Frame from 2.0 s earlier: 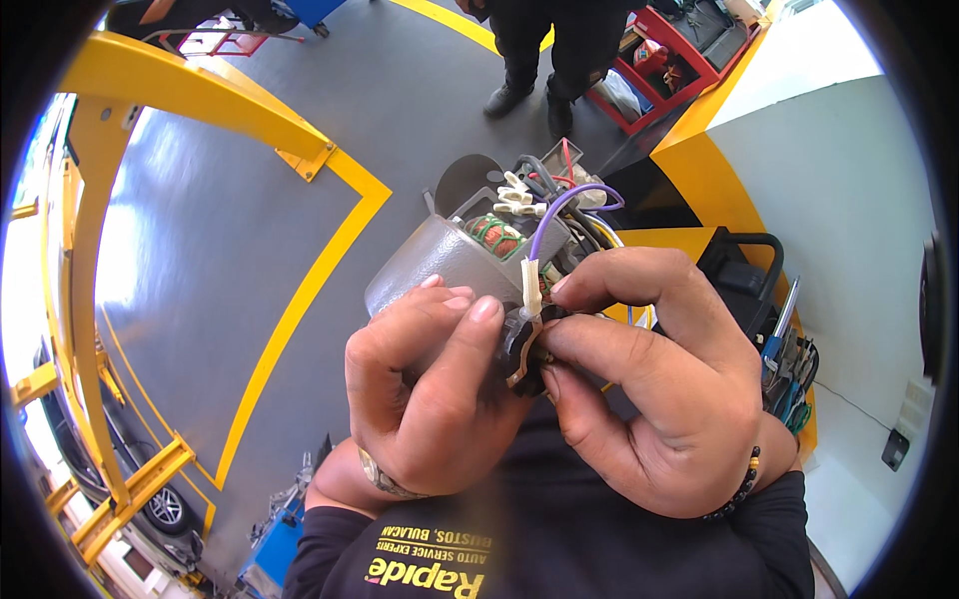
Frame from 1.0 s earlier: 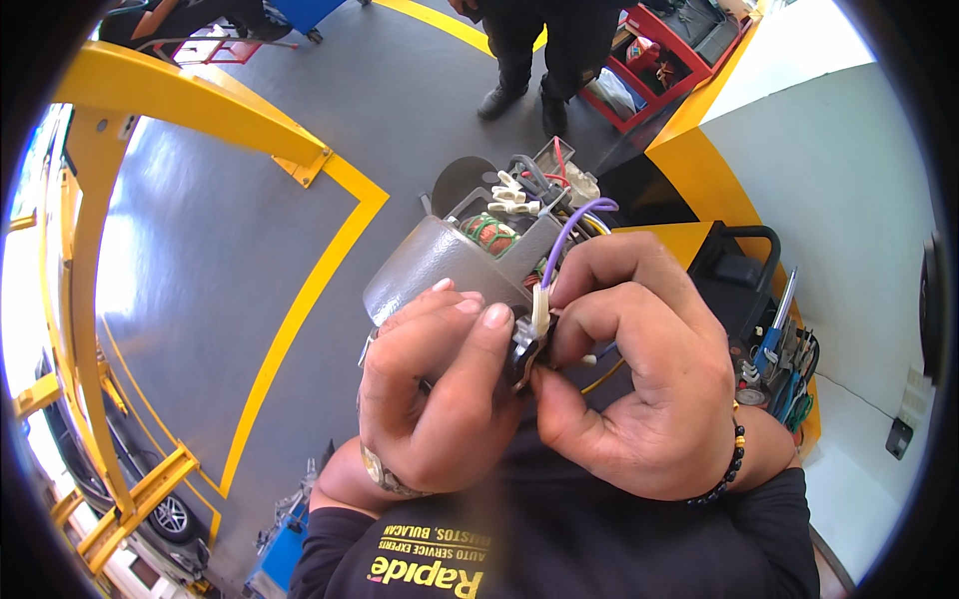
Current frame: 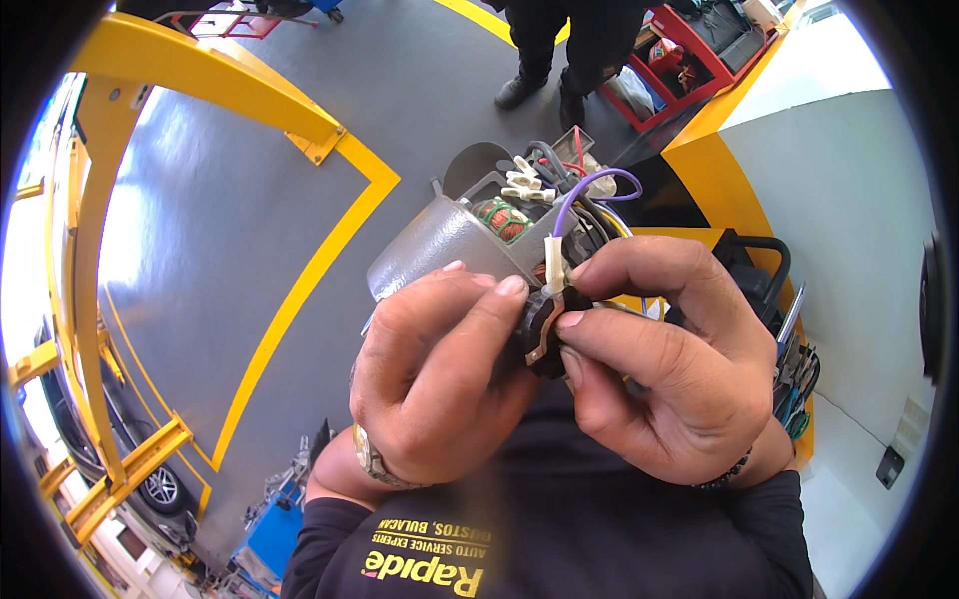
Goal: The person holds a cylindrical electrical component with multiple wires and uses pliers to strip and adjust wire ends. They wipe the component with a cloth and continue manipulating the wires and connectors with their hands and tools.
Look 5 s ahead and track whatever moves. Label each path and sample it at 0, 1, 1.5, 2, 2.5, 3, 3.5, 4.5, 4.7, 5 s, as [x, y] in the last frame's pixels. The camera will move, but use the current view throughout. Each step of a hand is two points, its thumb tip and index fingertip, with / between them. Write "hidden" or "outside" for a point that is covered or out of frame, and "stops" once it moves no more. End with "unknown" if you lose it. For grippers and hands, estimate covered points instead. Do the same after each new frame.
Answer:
black round rotary switch with wires: [545, 332] [543, 331] [545, 314] [522, 336] [532, 351] [537, 343] [547, 326] [541, 334] [547, 335] [550, 328]
left hand: [533, 323]/[517, 287] [524, 327]/[522, 292] [535, 329]/[512, 264] [532, 351]/[505, 270] [543, 338]/[493, 292] [527, 345]/[507, 280] [510, 331]/[503, 274] [512, 328]/[506, 268] [512, 334]/[505, 257] [503, 351]/[484, 213]
right hand: [592, 349]/[576, 322] [581, 362]/[582, 326] [619, 310]/[605, 285] [699, 288]/[719, 253] [675, 290]/[703, 260] [570, 413]/[606, 254] [520, 379]/[565, 260] [535, 374]/[564, 263] [542, 371]/[566, 262] [549, 369]/[567, 256]

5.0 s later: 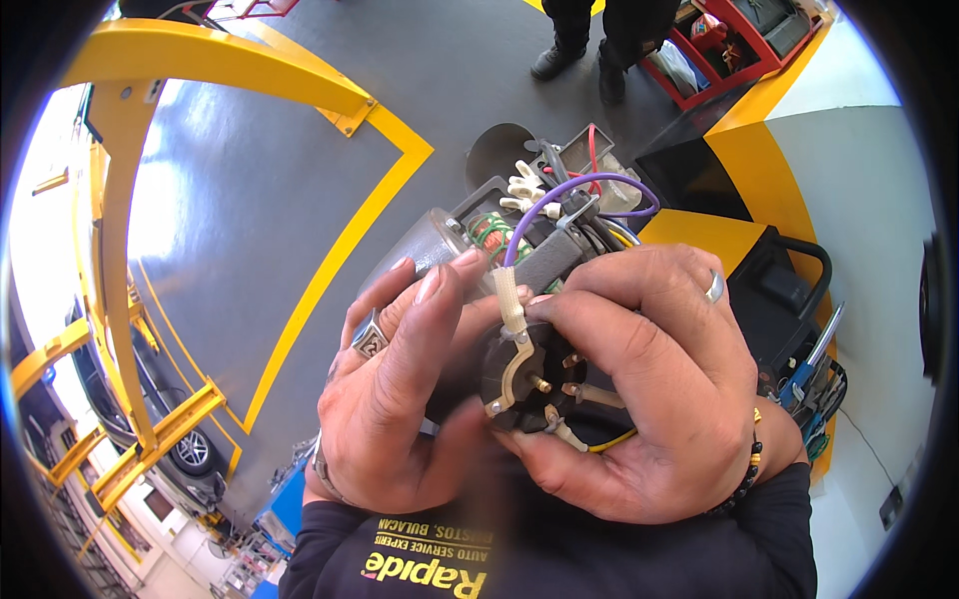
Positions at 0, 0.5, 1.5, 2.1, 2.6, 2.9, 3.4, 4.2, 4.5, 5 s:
black round rotary switch with wires: [532, 377] [521, 419] [548, 391] [540, 404] [494, 394] [455, 372] [371, 346] [518, 383] [538, 393] [541, 397]
small cream switch rotor piece: hidden hidden hidden hidden hidden [852, 348] [778, 356] hidden hidden hidden
left hand: [493, 381]/[452, 258] [497, 389]/[492, 349] [542, 386]/[502, 342] [547, 423]/[513, 375] [496, 401]/[466, 380] [473, 386]/[423, 350] [386, 368]/[333, 352] [547, 390]/[467, 363] [551, 383]/[485, 389] [558, 390]/[496, 381]
right hand: [532, 414]/[553, 305] [539, 438]/[546, 347] [547, 436]/[568, 327] [593, 416]/[594, 357] [709, 390]/[722, 355] [855, 361]/[861, 349] [776, 377]/[784, 373] [767, 362]/[777, 336] [651, 414]/[664, 376] [614, 423]/[609, 374]

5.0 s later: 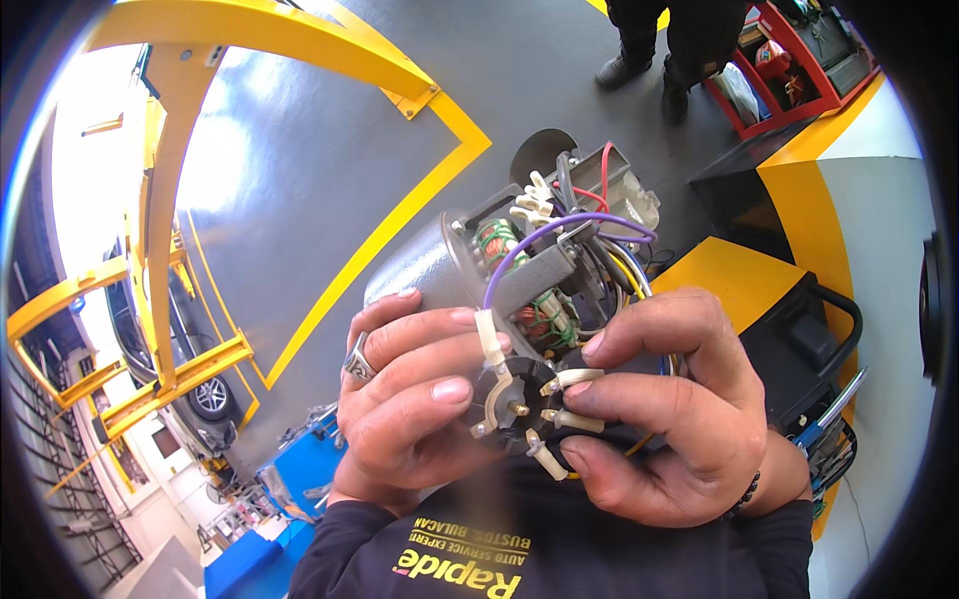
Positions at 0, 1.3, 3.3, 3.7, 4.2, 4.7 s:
black round rotary switch with wires: [515, 403] [520, 421] [385, 294] [368, 285] [454, 352] [517, 392]
blue and grey long-nose pliers: [805, 485] [805, 485] [805, 485] [806, 481] [831, 557] hidden
left hand: [542, 400]/[466, 379] [508, 417]/[495, 442] [350, 336]/[367, 302] [344, 323]/[362, 294] [477, 392]/[455, 365] [514, 413]/[487, 405]
right hand: [584, 444]/[580, 395] [545, 490]/[578, 440] [819, 499]/[812, 510] [772, 482]/[781, 493] [835, 535]/[837, 536] unknown

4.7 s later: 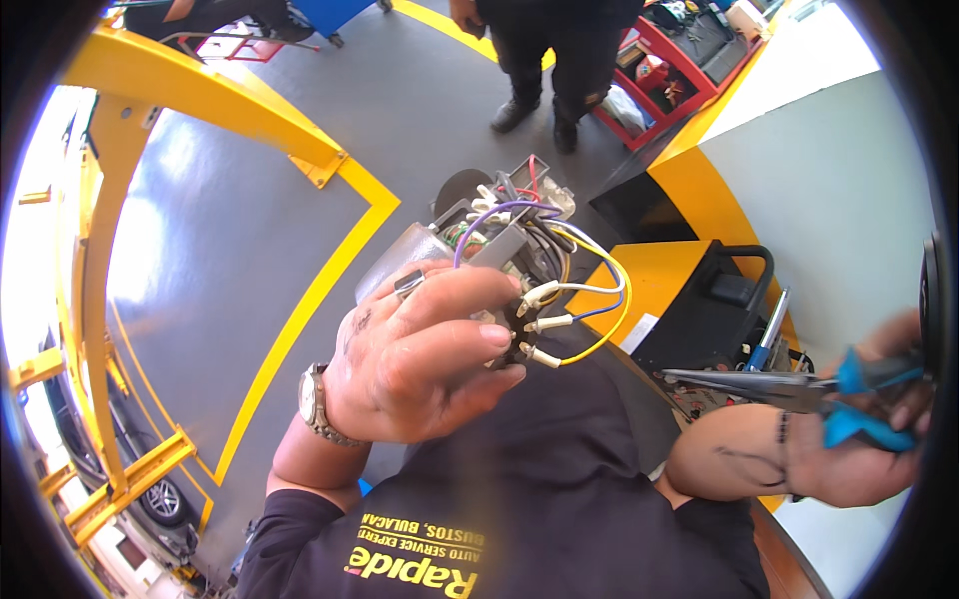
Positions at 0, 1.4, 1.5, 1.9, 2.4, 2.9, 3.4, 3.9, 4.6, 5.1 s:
black round rotary switch with wires: [512, 332] [506, 357] [512, 362] [506, 360] [508, 359] [509, 357] [511, 356] [518, 362] [493, 324] [494, 315]
blue and grey long-nose pliers: hidden [705, 438] [700, 440] [664, 421] [693, 422] [691, 403] [692, 400] [693, 437] [731, 425] [718, 384]
left hand: [506, 371]/[505, 321] [496, 378]/[526, 301] [499, 379]/[533, 303] [500, 378]/[527, 293] [500, 377]/[539, 297] [499, 372]/[531, 290] [505, 376]/[530, 292] [508, 377]/[543, 297] [483, 354]/[517, 257] [481, 348]/[523, 227]

